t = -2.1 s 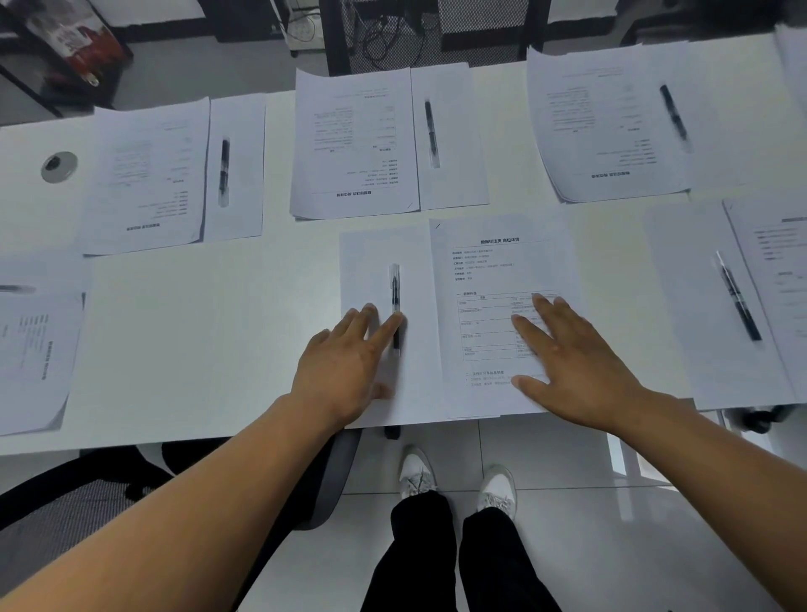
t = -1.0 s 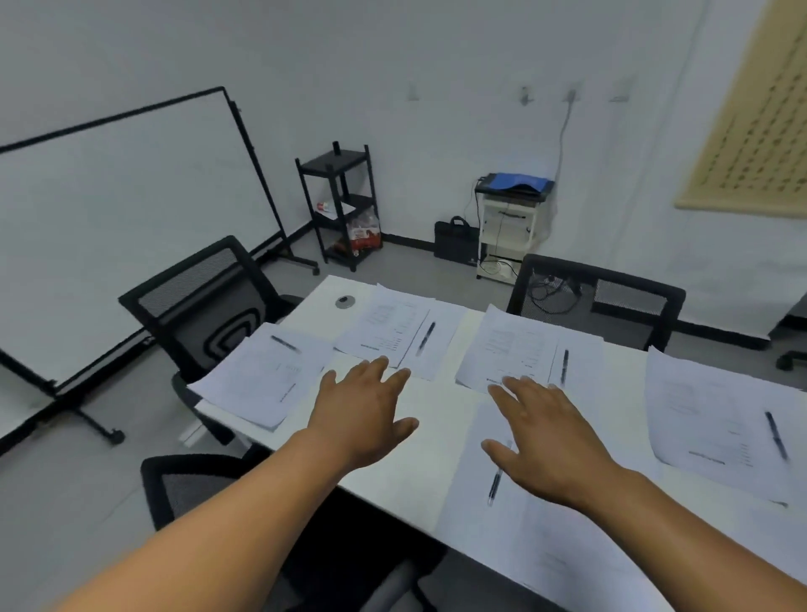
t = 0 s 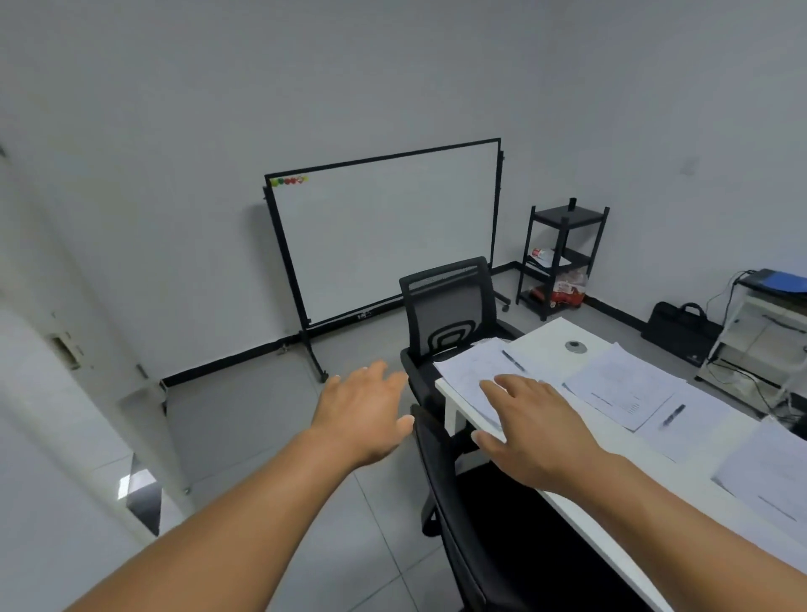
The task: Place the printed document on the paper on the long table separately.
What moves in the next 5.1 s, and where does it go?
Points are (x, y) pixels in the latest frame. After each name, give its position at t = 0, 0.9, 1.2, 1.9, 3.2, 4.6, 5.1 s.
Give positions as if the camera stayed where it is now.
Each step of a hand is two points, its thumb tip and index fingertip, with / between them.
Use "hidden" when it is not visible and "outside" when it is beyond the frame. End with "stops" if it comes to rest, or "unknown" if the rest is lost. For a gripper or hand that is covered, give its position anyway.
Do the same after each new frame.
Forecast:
left hand: (412, 411)/(402, 372) (309, 320)/(304, 310) (318, 286)/(313, 280) (340, 224)/(345, 218) (458, 233)/(474, 234) (504, 336)/(517, 353) (499, 348)/(520, 365)
right hand: (473, 425)/(481, 383) (343, 321)/(357, 307) (341, 289)/(355, 274) (347, 225)/(366, 219) (462, 232)/(476, 239) (480, 345)/(490, 367) (483, 357)/(497, 379)

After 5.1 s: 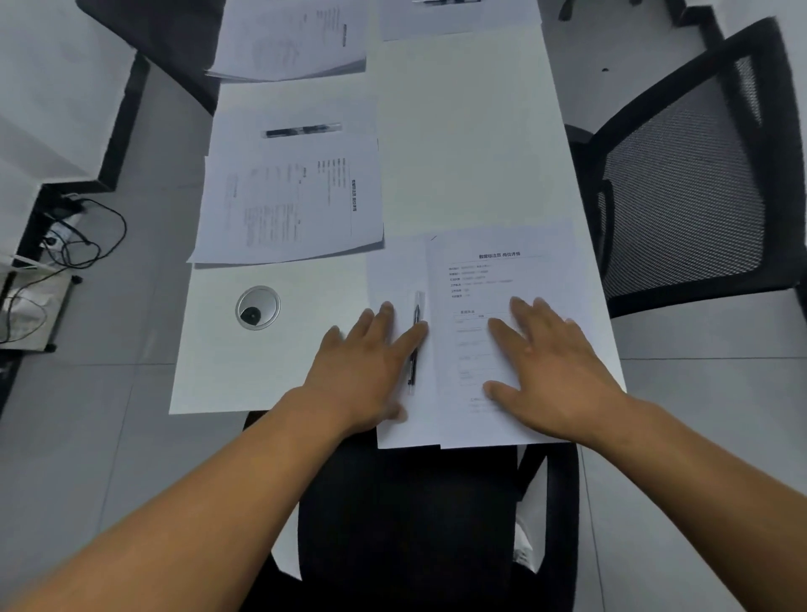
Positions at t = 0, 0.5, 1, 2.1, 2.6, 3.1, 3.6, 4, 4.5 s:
printed document: (511, 334) (509, 335) (514, 325) (529, 320) (526, 314) (530, 316) (522, 305) stops
blank paper sheet: (401, 343) (404, 340) (407, 330) (414, 327) stops
left hand: (404, 406)/(422, 312) (411, 399)/(427, 314) (413, 387)/(429, 303) (412, 384)/(422, 302) (411, 384)/(423, 301) (415, 389)/(425, 304) (422, 388)/(417, 288) (352, 472)/(334, 326) outside
right hand: (486, 378)/(495, 311) (502, 382)/(515, 313) (508, 373)/(519, 307) (523, 367)/(532, 301) (521, 360)/(530, 295) (523, 360)/(536, 294) (526, 382)/(542, 301) (475, 476)/(486, 333) outside

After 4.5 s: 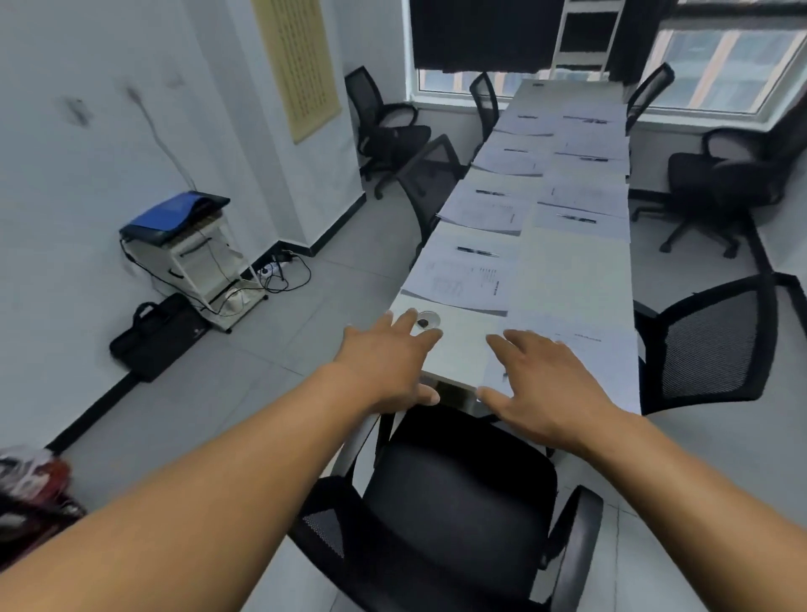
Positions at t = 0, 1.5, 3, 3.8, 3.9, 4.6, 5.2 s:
left hand: (440, 394)/(441, 325) (218, 199)/(225, 177) (433, 145)/(462, 138) (466, 196)/(494, 202) (461, 201)/(490, 208) (440, 249)/(475, 253) (438, 254)/(474, 256)
right hand: (477, 381)/(488, 328) (244, 202)/(264, 199) (445, 149)/(473, 153) (467, 206)/(495, 219) (463, 212)/(491, 225) (434, 264)/(460, 279) (432, 268)/(459, 280)

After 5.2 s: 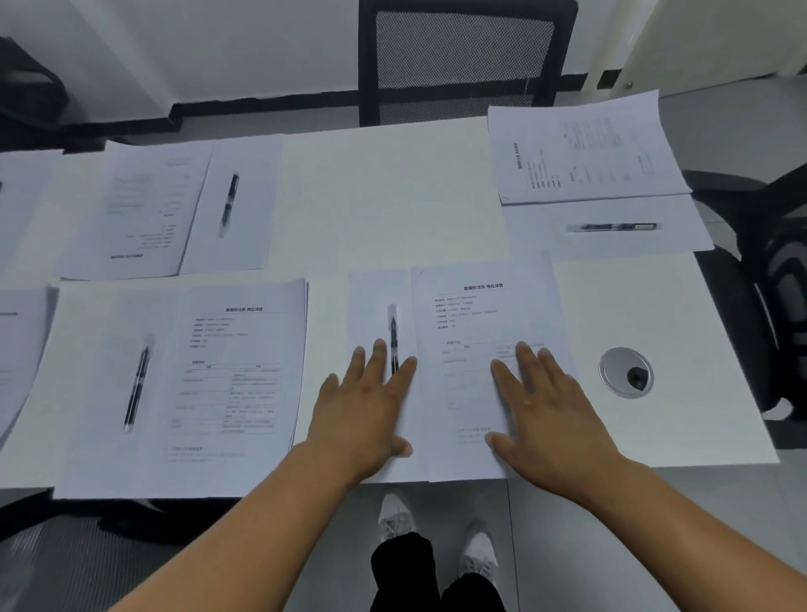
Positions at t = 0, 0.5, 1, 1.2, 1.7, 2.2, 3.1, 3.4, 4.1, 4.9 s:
printed document: (494, 366) (514, 375) (514, 376) (515, 377) (514, 360) stops
blank paper sheet: (385, 368) (402, 373) stops
black pen: (393, 343) (409, 343) (408, 346) (408, 347) (408, 357) stops
left hand: (409, 440)/(410, 347) (423, 442)/(428, 350) (422, 444)/(426, 353) (421, 443)/(426, 353) (401, 444)/(402, 347) (339, 457)/(314, 336) (137, 450)/(138, 336) (96, 466)/(113, 358) (108, 475)/(124, 384) (119, 467)/(142, 383)
right hand: (488, 425)/(501, 352) (504, 431)/(520, 358) (503, 434)/(519, 360) (503, 434)/(521, 361) (481, 432)/(501, 354) (408, 424)/(427, 327) (164, 416)/(218, 326) (134, 443)/(194, 356) (172, 467)/(212, 394) (185, 459)/(218, 389)

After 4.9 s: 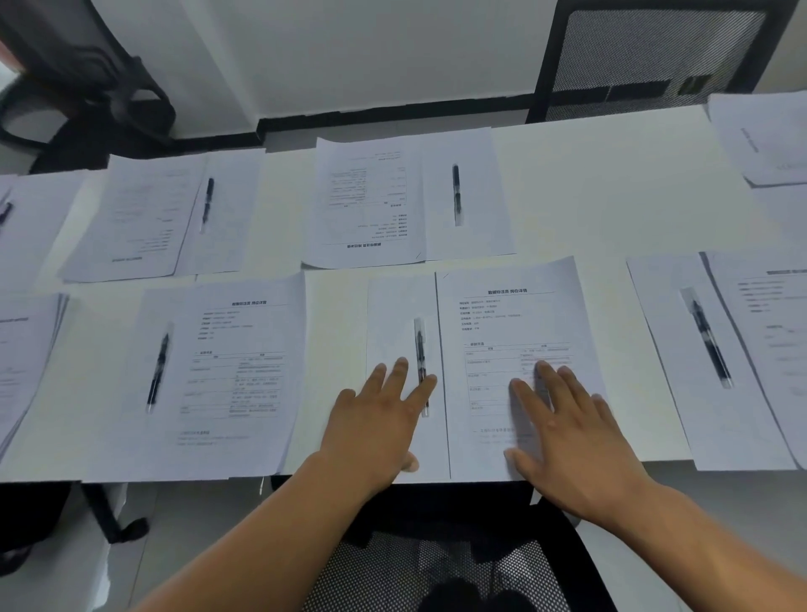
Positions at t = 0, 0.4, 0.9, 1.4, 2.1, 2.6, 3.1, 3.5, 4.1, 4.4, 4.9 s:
printed document: (523, 366) (536, 366) (536, 364) (535, 365) (538, 347) stops
left hand: (416, 452)/(434, 366) (420, 453)/(437, 363) (422, 452)/(436, 361) (422, 450)/(435, 361) (429, 458)/(432, 362) (401, 462)/(391, 366) (285, 470)/(280, 371) (210, 478)/(206, 378) (169, 470)/(161, 376) (157, 467)/(157, 376) (142, 459)/(146, 375)
right hand: (508, 441)/(520, 370) (522, 442)/(534, 370) (524, 438)/(534, 368) (526, 440)/(534, 369) (515, 444)/(522, 371) (464, 448)/(473, 372) (315, 461)/(341, 382) (227, 467)/(261, 385) (189, 456)/(222, 378) (185, 455)/(220, 386) (180, 450)/(215, 387)

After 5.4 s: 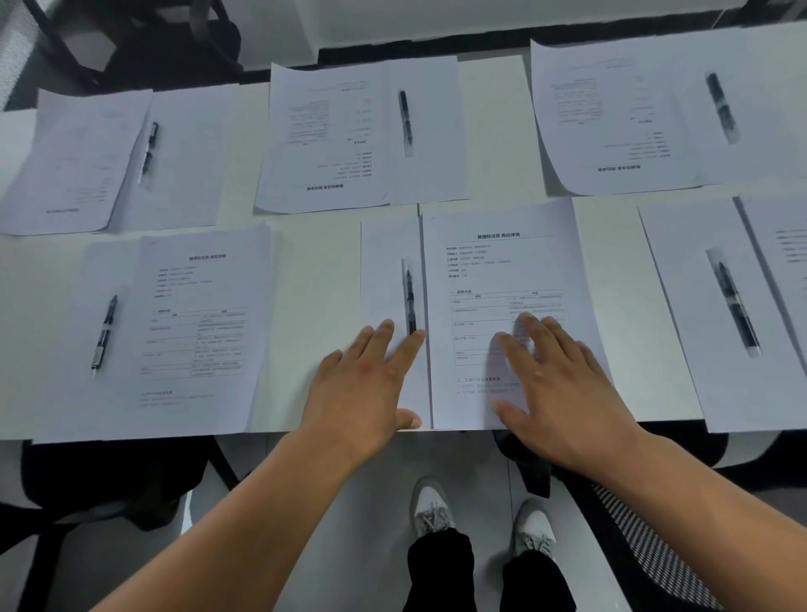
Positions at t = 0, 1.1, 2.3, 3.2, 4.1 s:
left hand: (424, 406)/(421, 316) (415, 395)/(415, 314) (417, 395)/(416, 314) (441, 410)/(429, 310) (274, 533)/(234, 417)
right hand: (496, 400)/(502, 331) (507, 396)/(511, 327) (511, 395)/(515, 327) (527, 399)/(532, 314) (330, 525)/(334, 405)

